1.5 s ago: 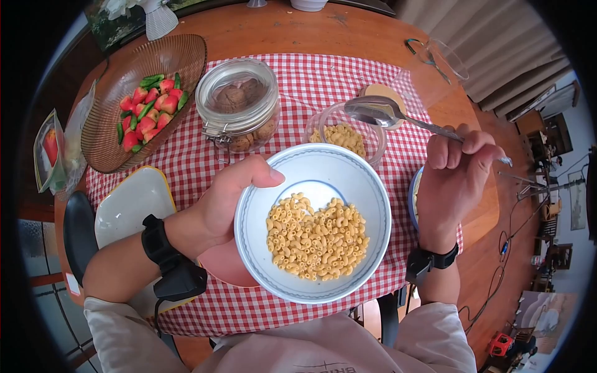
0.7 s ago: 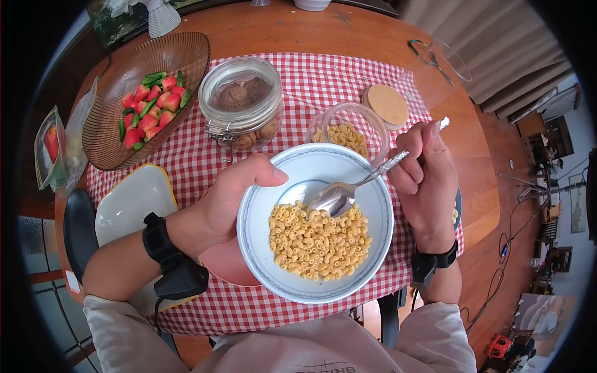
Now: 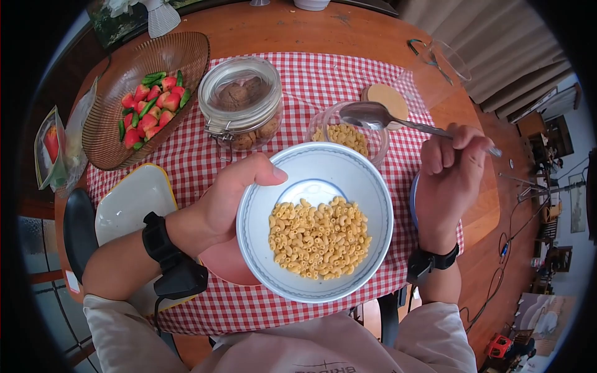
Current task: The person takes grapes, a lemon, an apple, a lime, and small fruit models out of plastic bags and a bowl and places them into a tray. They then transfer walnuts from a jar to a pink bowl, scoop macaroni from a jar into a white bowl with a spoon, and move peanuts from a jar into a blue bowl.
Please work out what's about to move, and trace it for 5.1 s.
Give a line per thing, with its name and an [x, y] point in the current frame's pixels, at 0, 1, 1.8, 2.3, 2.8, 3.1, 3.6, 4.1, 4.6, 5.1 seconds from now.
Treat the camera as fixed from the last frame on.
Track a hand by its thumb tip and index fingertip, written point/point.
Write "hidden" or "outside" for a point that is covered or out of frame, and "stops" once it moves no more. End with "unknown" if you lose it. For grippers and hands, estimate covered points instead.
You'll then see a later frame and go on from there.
metal spoon: [410, 124] [392, 174] [420, 165] [390, 175] [427, 132] [429, 129] [384, 181] [390, 165] [422, 127] [393, 178]
right hand: [494, 140]/[463, 139] [463, 120]/[442, 149] [528, 196]/[483, 194] [464, 123]/[440, 152] [500, 136]/[477, 146] [519, 174]/[480, 167] [476, 146]/[434, 176] [457, 119]/[438, 144] [505, 169]/[461, 162] [487, 150]/[443, 176]

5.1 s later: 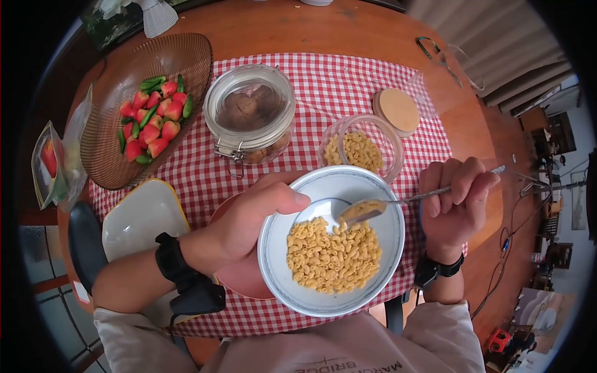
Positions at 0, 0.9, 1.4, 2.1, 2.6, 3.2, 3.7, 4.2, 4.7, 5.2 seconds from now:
metal spoon: [409, 200] [432, 150] [414, 202] [398, 193] [438, 153] [407, 193] [392, 196] [408, 189] [438, 141] [415, 206]
right hand: [501, 179]/[457, 199] [510, 159]/[485, 166] [512, 208]/[463, 215] [471, 142]/[449, 174] [512, 154]/[488, 167] [501, 184]/[455, 197] [462, 141]/[437, 174] [475, 140]/[457, 165] [517, 174]/[488, 174] [501, 190]/[462, 206]

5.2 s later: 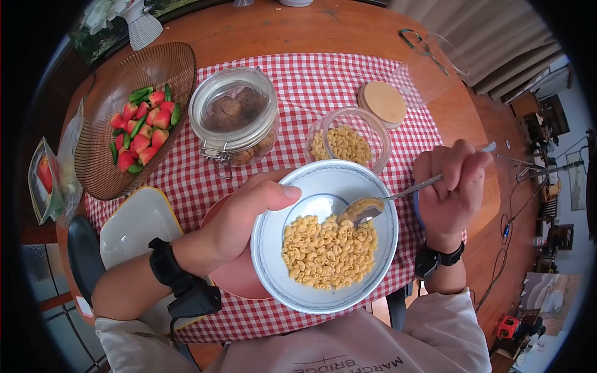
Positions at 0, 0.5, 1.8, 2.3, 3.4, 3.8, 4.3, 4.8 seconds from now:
metal spoon: [405, 193] [397, 181] [389, 187] [397, 183] [392, 186] [424, 136] [414, 187] [389, 187]
right hand: [492, 169]/[453, 189] [452, 118]/[443, 150] [461, 129]/[435, 163] [463, 124]/[446, 154] [450, 120]/[441, 154] [504, 144]/[475, 151] [513, 186]/[460, 195] [452, 123]/[437, 158]

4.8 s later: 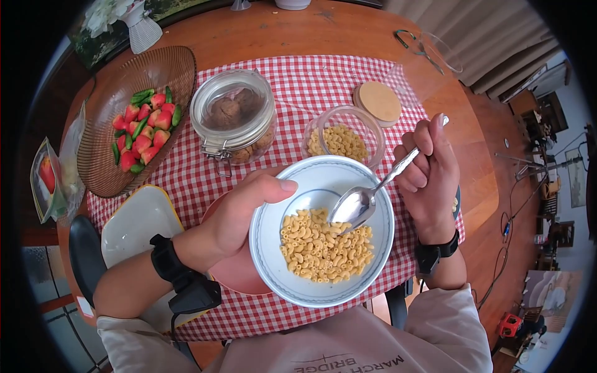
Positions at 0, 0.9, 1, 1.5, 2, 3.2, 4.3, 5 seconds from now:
white bowl with blue rim: [322, 231] [321, 231] [322, 231] [321, 237] [297, 226] [292, 230] [286, 224] [292, 237]
metal spoon: [383, 182] [381, 194] [377, 195] [404, 150] [423, 139] [423, 126] [391, 161] [424, 124]
left hand: [290, 180]/[326, 196] [291, 181]/[329, 194] [292, 178]/[329, 192] [279, 178]/[324, 192] [228, 187]/[271, 183] [235, 188]/[277, 181] [214, 185]/[260, 172] [222, 202]/[269, 186]
right hand: [443, 118]/[429, 152] [466, 145]/[434, 184] [450, 134]/[426, 181] [461, 110]/[454, 140] [510, 164]/[449, 163] [488, 116]/[449, 131] [443, 113]/[412, 147] [489, 108]/[467, 124]

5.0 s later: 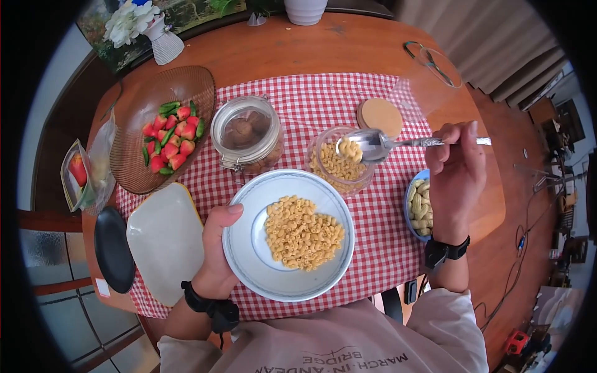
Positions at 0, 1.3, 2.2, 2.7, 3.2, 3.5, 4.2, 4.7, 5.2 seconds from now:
white bowl with blue rim: [288, 235] [288, 235] [288, 237] [280, 240] [275, 240] [274, 237] [279, 235] stops
metal spoon: [407, 143] [407, 154] [359, 200] [394, 164] [388, 191] [350, 216] [355, 199] [368, 189] [392, 170]
left hand: [233, 204]/[274, 193] [232, 205]/[272, 194] [231, 210]/[271, 198] [220, 209]/[261, 195] [219, 209]/[259, 197] [217, 208]/[253, 198] [220, 212]/[261, 197] stops
right hand: [473, 125]/[447, 142] [483, 135]/[456, 151] [411, 157]/[390, 194] [455, 135]/[440, 155] [471, 204]/[430, 200] [400, 188]/[380, 211] [410, 157]/[389, 189] [432, 142]/[409, 175] [457, 209]/[427, 195]

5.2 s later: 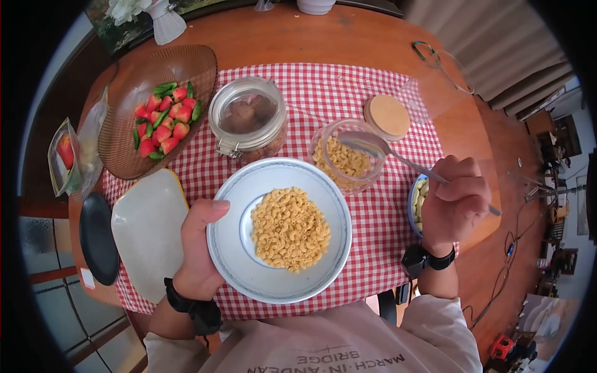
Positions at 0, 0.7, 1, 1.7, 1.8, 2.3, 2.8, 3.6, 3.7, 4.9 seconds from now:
metal spoon: [409, 164] [356, 186] [360, 182] [415, 154] [416, 156] [349, 197] [388, 161] [355, 194] [351, 195] [393, 177]
right hand: [476, 209]/[442, 193] [429, 152]/[402, 176] [432, 162]/[402, 182] [480, 183]/[450, 179] [476, 210]/[444, 192] [409, 180]/[384, 200] [457, 140]/[434, 161] [424, 191]/[395, 201] [413, 179]/[387, 201] [477, 207]/[440, 196]

